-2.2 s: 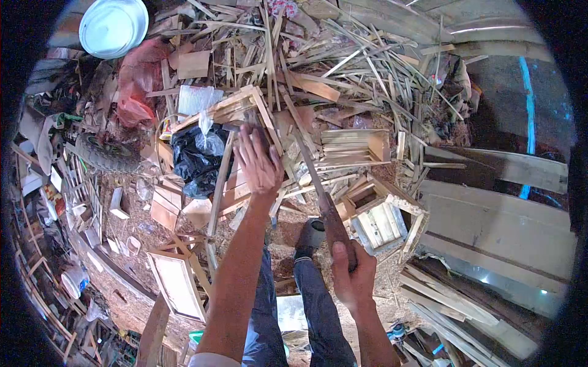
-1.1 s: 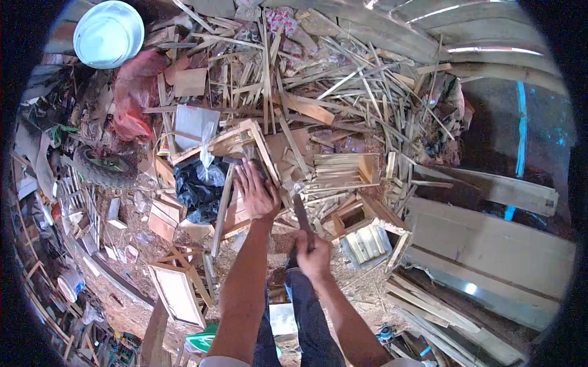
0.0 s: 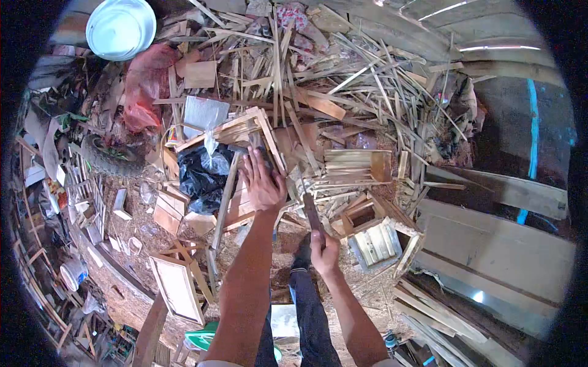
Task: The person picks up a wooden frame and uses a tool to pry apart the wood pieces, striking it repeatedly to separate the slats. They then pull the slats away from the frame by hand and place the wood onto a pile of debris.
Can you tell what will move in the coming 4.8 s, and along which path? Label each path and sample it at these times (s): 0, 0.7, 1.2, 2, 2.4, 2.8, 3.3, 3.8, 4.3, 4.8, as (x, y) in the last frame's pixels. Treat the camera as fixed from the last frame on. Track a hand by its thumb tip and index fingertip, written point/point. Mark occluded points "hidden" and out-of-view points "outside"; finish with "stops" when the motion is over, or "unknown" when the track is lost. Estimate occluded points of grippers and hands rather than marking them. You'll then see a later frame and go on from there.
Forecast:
hand saw with a long wooden handle: (307, 195) (302, 178) (310, 197) (307, 190) (302, 185) (308, 196) (302, 188) (313, 216) (295, 166) (307, 192)
right hand: (312, 232)/(311, 231) (306, 208)/(305, 221) (316, 228)/(316, 241) (313, 221)/(315, 241) (309, 215)/(307, 223) (313, 223)/(311, 241) (302, 225)/(302, 223) (319, 256)/(319, 268) (293, 190)/(296, 209) (312, 229)/(311, 239)

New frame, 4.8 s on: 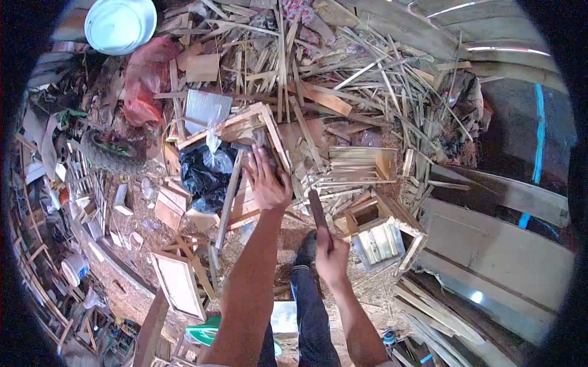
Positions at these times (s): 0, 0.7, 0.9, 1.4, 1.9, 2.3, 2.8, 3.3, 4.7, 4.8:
hand saw with a long wooden handle: (313, 193) (308, 184) (311, 180) (316, 184) (305, 185) (304, 189) (308, 179) (303, 196) (299, 194) (304, 197)
right hand: (317, 231)/(316, 241) (313, 215)/(308, 223) (319, 208)/(317, 225) (318, 216)/(315, 239) (312, 213)/(308, 232) (306, 228)/(306, 239) (323, 196)/(318, 221) (298, 234)/(301, 227) (302, 228)/(303, 220) (301, 228)/(300, 223)

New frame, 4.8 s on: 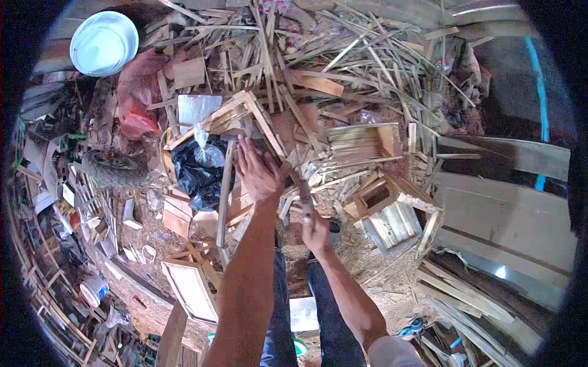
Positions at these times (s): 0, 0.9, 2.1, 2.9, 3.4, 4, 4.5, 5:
hand saw with a long wooden handle: (302, 182) (308, 183) (286, 138) (296, 161) (295, 152) (294, 161) (304, 172) (312, 191)
right hand: (304, 214)/(303, 209) (321, 219)/(322, 241) (291, 143)/(300, 167) (303, 193)/(306, 197) (295, 160)/(303, 172) (299, 199)/(306, 194) (313, 216)/(319, 210) (328, 240)/(335, 256)

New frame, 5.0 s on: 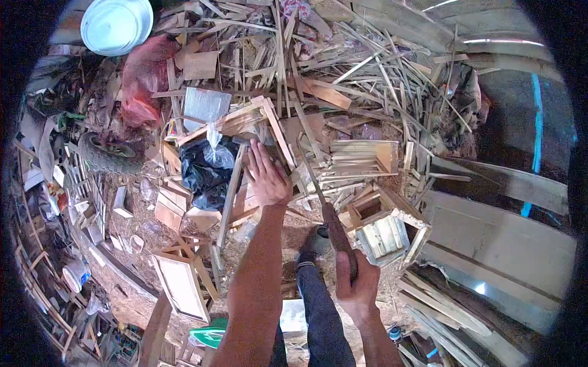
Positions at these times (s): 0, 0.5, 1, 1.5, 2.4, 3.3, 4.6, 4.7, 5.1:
hand saw with a long wooden handle: (327, 206) (314, 182) (309, 162) (306, 184) (310, 186) (316, 179) (320, 213) (326, 222) (314, 186)
right hand: (340, 251)/(343, 265) (321, 219)/(321, 232) (312, 181)/(314, 204) (311, 220)/(312, 217) (315, 216)/(314, 211) (328, 201)/(327, 229) (328, 250)/(326, 264) (336, 260)/(328, 270) (322, 215)/(320, 232)

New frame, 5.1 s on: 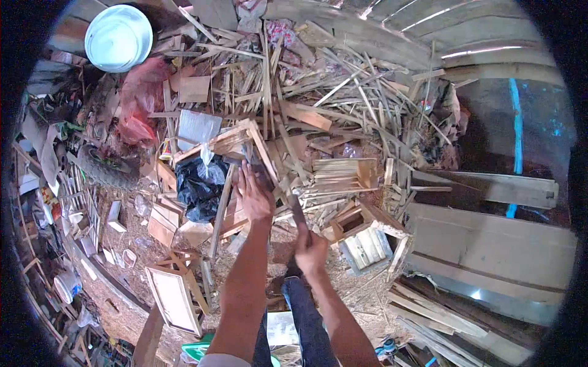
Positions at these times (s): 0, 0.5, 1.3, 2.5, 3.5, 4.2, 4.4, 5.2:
hand saw with a long wooden handle: (294, 198) (306, 232) (301, 210) (288, 186) (299, 205) (306, 222) (305, 224) (298, 219)
left hand: (262, 184)/(248, 163) (258, 178)/(249, 164) (263, 185)/(249, 164) (258, 177)/(247, 162) (262, 180)/(247, 164) (277, 202)/(265, 187) (279, 204)/(268, 189) (258, 176)/(243, 161)
right hand: (302, 224)/(301, 240) (318, 265)/(318, 286) (309, 235)/(308, 254) (290, 208)/(290, 218) (304, 239)/(306, 243) (313, 260)/(317, 268) (313, 259)/(314, 268) (304, 253)/(304, 262)

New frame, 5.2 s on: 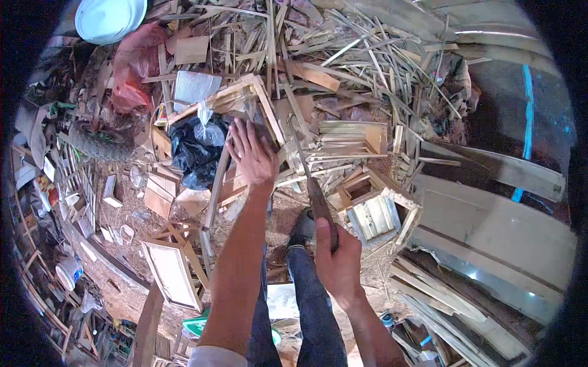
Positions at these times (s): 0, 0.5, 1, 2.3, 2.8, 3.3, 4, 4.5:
hand saw with a long wooden handle: (311, 181) (300, 133) (302, 158) (304, 137) (298, 174) (314, 193) (301, 163) (318, 195)
right hand: (319, 221)/(317, 232) (309, 152)/(312, 176) (308, 199)/(306, 197) (315, 157)/(315, 181) (299, 203)/(300, 197) (321, 234)/(319, 251) (303, 192)/(301, 193) (330, 234)/(325, 250)

